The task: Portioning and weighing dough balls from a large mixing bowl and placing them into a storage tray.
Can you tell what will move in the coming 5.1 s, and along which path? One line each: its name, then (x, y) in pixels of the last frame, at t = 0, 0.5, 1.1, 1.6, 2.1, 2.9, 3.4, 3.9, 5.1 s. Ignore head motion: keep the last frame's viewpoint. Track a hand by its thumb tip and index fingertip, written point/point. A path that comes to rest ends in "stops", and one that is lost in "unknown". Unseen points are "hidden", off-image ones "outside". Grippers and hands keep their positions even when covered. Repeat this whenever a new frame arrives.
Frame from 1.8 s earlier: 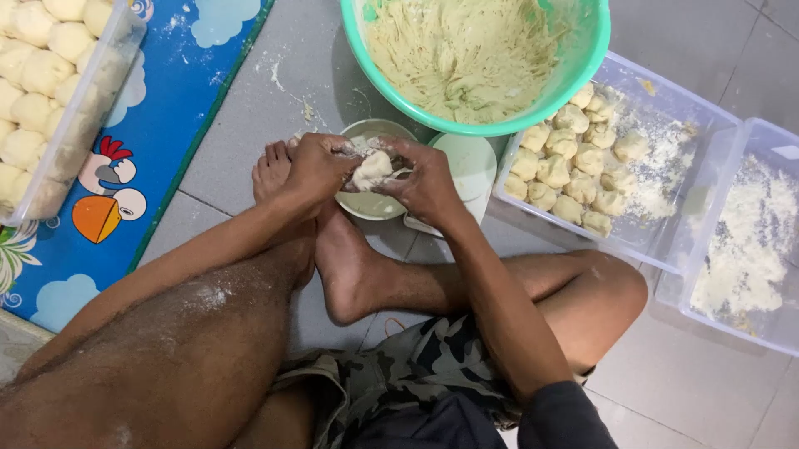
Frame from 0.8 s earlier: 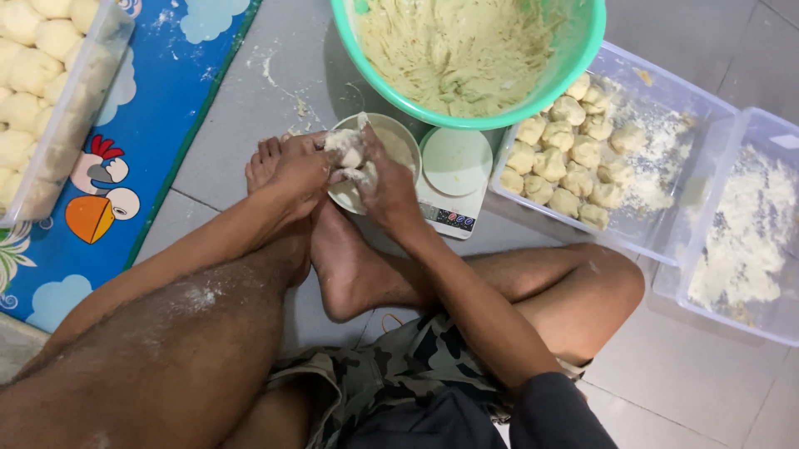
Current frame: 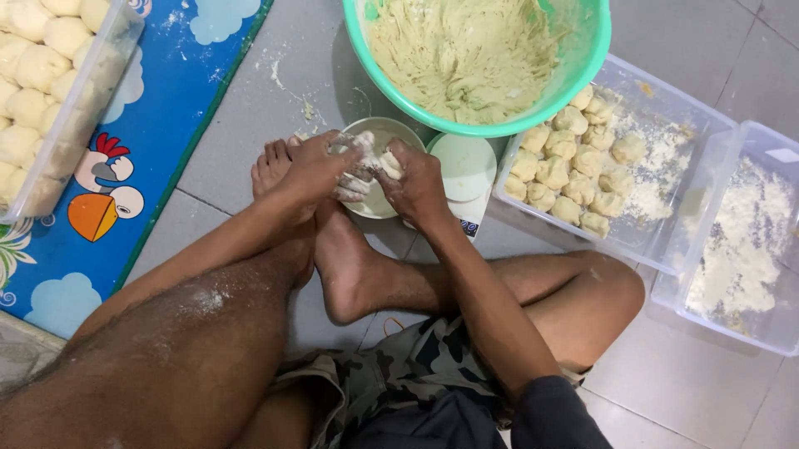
dough ball: (388, 163) (383, 156) (636, 112) (623, 123) stops
left hand: (375, 145)/(360, 137) (330, 129)/(331, 125) (328, 130)/(337, 127) (337, 135)/(346, 131) (348, 140)/(354, 136) (386, 79)/(382, 70) (387, 87)/(362, 74) (387, 83)/(363, 80) (386, 90)/(364, 79)
right hand: (367, 162)/(376, 157) (371, 165)/(373, 139) (699, 78)/(639, 76) (614, 135)/(632, 115) (635, 78)/(650, 56) (400, 58)/(416, 5) (428, 56)/(425, 26) outside/(450, 2) (465, 34)/(453, 16)

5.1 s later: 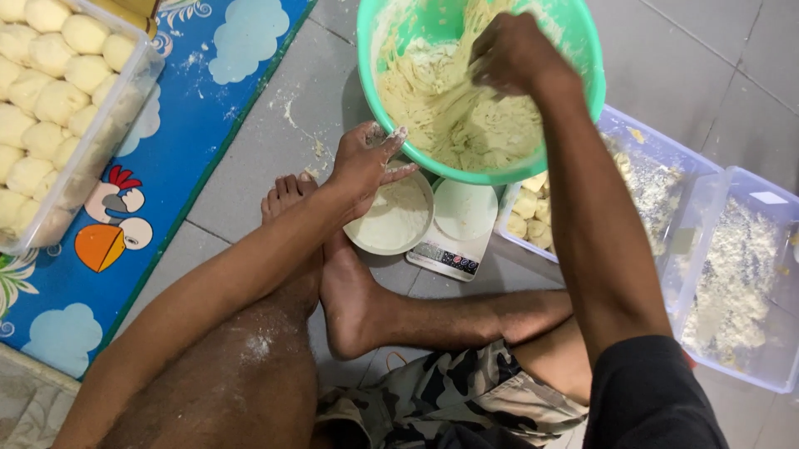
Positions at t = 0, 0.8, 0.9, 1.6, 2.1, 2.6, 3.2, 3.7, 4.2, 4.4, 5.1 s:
dough ball: hidden (501, 73) (506, 74) (555, 197) (493, 211) (489, 203) (489, 203) (489, 203) (489, 203) (485, 208) (436, 219)
small white flour bowl: (387, 208) (387, 208) (387, 208) (387, 208) (387, 208) (387, 208) (387, 208) (387, 208) (387, 208) (387, 208) (379, 190)
left hand: (403, 133)/(379, 119) (399, 148)/(379, 134) (399, 148)/(385, 136) (396, 142)/(393, 147) (389, 144)/(384, 145) (386, 145)/(382, 148) (384, 145)/(380, 145) (381, 146)/(376, 147) (382, 143)/(378, 145) (378, 143)/(376, 144) (341, 179)/(346, 157)
right hand: (476, 83)/(466, 66) (485, 73)/(501, 53) (491, 71)/(502, 52) (530, 204)/(521, 173) (468, 224)/(482, 185) (515, 203)/(526, 188) (531, 193)/(535, 191) (532, 195)/(534, 192) (469, 211)/(489, 190) (464, 212)/(488, 203) (434, 226)/(447, 208)

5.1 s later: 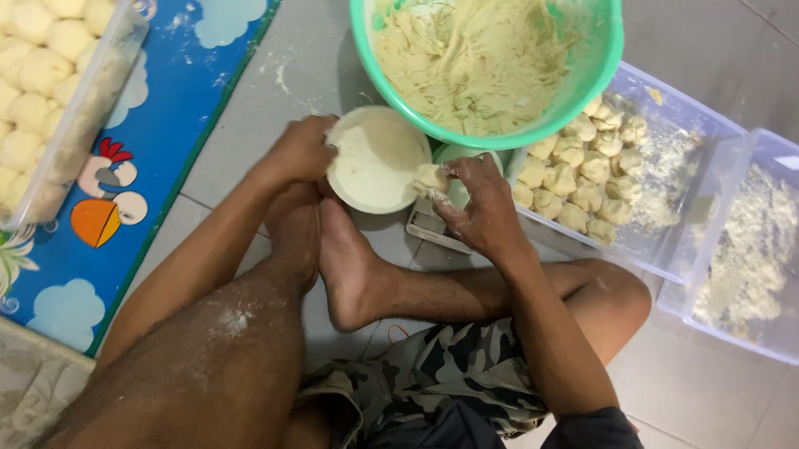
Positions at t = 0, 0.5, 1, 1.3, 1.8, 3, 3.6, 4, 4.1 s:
dough ball: (429, 181) (431, 180) (407, 176) (395, 178) (376, 181) (367, 189) (377, 172) (392, 173) (392, 172)
small white flour bowl: (377, 160) (380, 159) (385, 177) stops
left hand: (338, 148)/(343, 125) (345, 146)/(352, 125) (350, 160)/(354, 139) (354, 161)/(357, 138) (352, 166)/(355, 143) (354, 170)/(358, 146) (366, 164)/(366, 141) (384, 176)/(394, 164) (382, 174)/(395, 163)
right hand: (433, 194)/(447, 175) (434, 191)/(452, 172) (404, 188)/(402, 180) (387, 190)/(380, 175) (396, 178)/(387, 165) (382, 204)/(359, 169) (388, 183)/(383, 162) (401, 183)/(399, 164) (410, 183)/(395, 164)

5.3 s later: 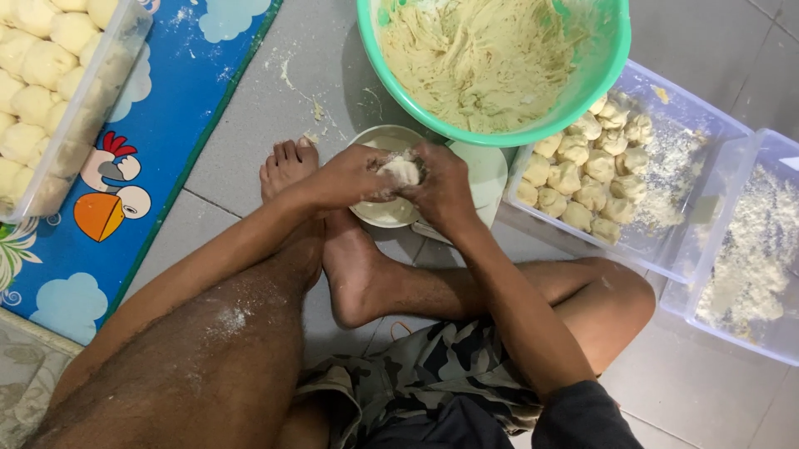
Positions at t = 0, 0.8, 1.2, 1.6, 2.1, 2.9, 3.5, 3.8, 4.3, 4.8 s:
dough ball: (399, 171) (392, 173) (378, 180) (392, 171) (398, 183) (406, 185) (671, 230) (645, 246) stops
left hand: (398, 179)/(405, 172) (374, 177)/(387, 164) (385, 187)/(400, 158) (373, 170)/(369, 154) (365, 159)/(372, 152) (405, 182)/(426, 138) (364, 166)/(379, 125) (363, 166)/(381, 129) (366, 166)/(380, 139) (402, 81)/(404, 86)
right hand: (387, 184)/(404, 155) (409, 187)/(400, 167) (378, 191)/(382, 171) (405, 192)/(399, 159) (388, 177)/(389, 173) (439, 124)/(391, 145) (689, 202)/(657, 218) (662, 227)/(652, 223) (657, 195)/(670, 201) (448, 95)/(449, 16)

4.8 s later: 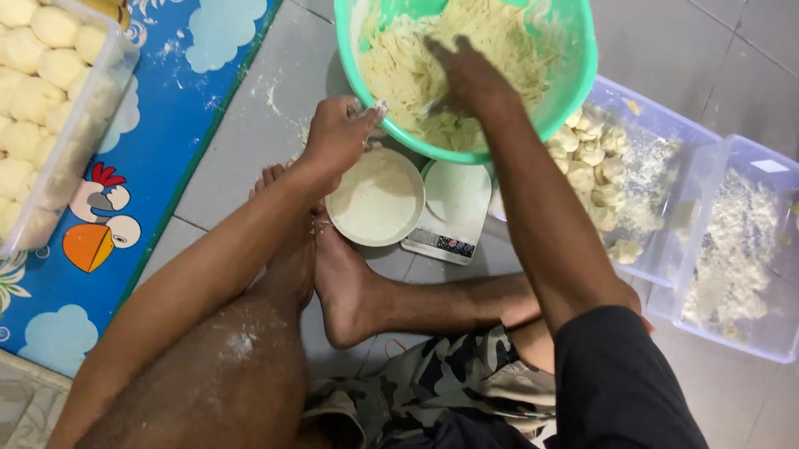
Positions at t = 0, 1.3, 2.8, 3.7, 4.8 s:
dough piece: hidden (494, 11) (479, 102) (474, 104) (490, 120)
left hand: (385, 102)/(387, 106) (418, 87)/outside (460, 106)/(468, 81) (474, 108)/(472, 82) (460, 128)/(479, 79)
right hand: (431, 113)/(428, 39) outside/(500, 1) (476, 102)/(492, 91) (454, 128)/(476, 71) (490, 120)/(510, 106)

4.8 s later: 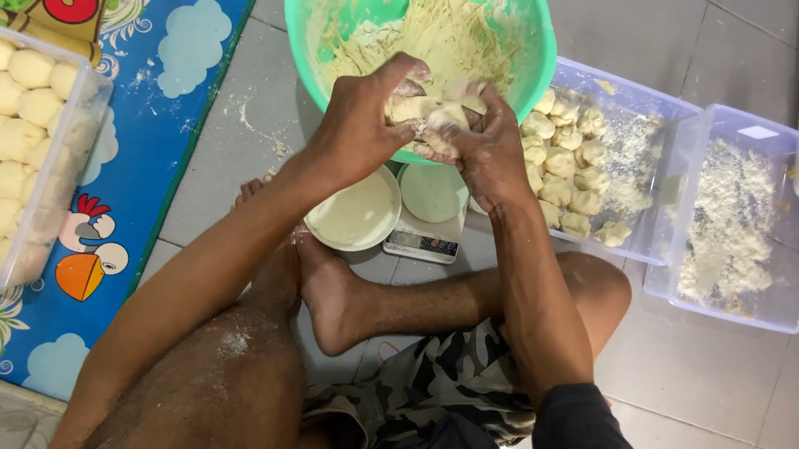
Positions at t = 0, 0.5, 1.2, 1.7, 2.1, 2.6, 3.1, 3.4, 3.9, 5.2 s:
dough piece: (437, 118) (473, 153) (455, 192) (441, 184) (442, 181) (432, 184) (432, 184) (432, 184) (431, 180) (398, 191)
left hand: (412, 129)/(422, 78) (398, 113)/(415, 101) (359, 102)/(371, 111) (408, 135)/(421, 113) (397, 139)/(413, 117) (397, 144)/(410, 120) (391, 141)/(409, 118) (370, 130)/(406, 85) (385, 129)/(404, 80) (402, 180)/(407, 169)
right hand: (437, 119)/(455, 103) (462, 146)/(465, 134) (461, 200)/(455, 173) (465, 188)/(452, 170) (433, 183)/(449, 175) (449, 191)/(467, 175) (495, 171)/(493, 169) (488, 172)/(490, 173) (444, 197)/(440, 168) (430, 193)/(434, 177)

